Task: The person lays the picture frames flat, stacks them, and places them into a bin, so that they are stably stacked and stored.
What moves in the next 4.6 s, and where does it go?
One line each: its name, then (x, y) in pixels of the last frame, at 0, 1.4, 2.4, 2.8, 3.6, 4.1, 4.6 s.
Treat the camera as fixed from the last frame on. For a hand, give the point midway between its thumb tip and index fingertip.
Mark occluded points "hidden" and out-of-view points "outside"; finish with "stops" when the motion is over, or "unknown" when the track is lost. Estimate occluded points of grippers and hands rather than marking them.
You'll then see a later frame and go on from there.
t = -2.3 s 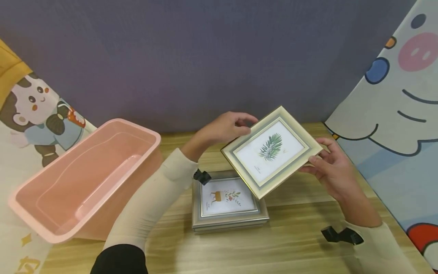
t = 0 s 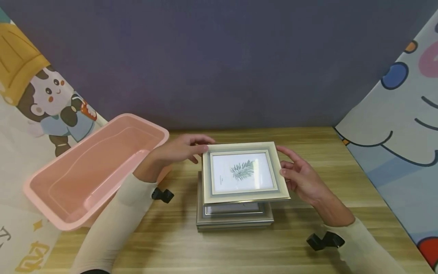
cream picture frame with palm leaf print: (244, 172) (241, 173) (239, 180) (235, 186) (235, 190) stops
left hand: (214, 146) (206, 151) (205, 160) (203, 165) (204, 171) stops
right hand: (280, 158) (277, 161) (275, 168) (270, 174) (268, 180) stops

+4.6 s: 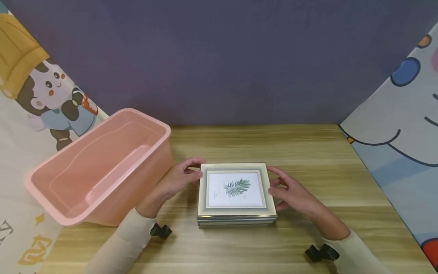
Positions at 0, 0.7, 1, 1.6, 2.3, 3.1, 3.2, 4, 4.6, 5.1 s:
pink plastic bin: (103, 167) (103, 167) (103, 167) (103, 167) (104, 167) (117, 162) (118, 162) (143, 151) (163, 144) (181, 139)
left hand: (205, 169) (201, 165) (188, 159) (147, 153) (141, 164) (148, 164) (150, 164) (167, 160) (181, 157) (195, 153)

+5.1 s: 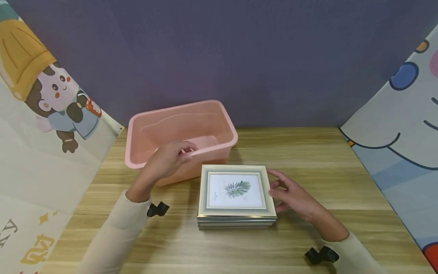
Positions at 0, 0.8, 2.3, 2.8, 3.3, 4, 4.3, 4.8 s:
pink plastic bin: (182, 140) (202, 136) (226, 135) stops
left hand: (196, 154) (213, 152) (238, 151) (231, 147) (207, 156) (203, 177) (202, 181) (203, 186)

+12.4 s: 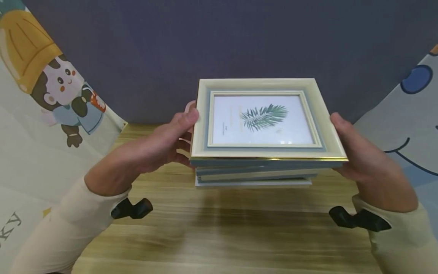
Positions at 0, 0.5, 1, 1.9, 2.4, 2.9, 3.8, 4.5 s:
cream picture frame with palm leaf print: (263, 119) (263, 113) (259, 98) (249, 92) (242, 100) (238, 108) (236, 116) (236, 117)
stack of picture frames: (257, 173) (257, 168) (252, 147) (244, 130) (240, 134) (237, 138) (236, 141) (236, 142)
left hand: (203, 118) (200, 112) (199, 96) (210, 92) (211, 103) (209, 107) (211, 118) (206, 108)

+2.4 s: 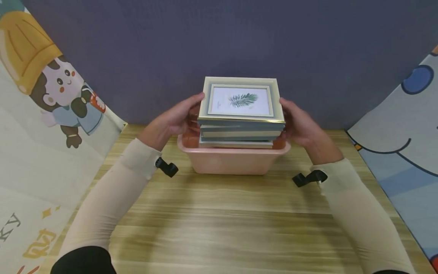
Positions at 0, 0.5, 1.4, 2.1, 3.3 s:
cream picture frame with palm leaf print: (241, 100) (237, 107) (236, 116) (235, 117) (231, 130)
left hand: (210, 103) (208, 107) (210, 118) (206, 108) (208, 114)
right hand: (276, 102) (267, 106) (266, 105) (265, 109) (256, 117)

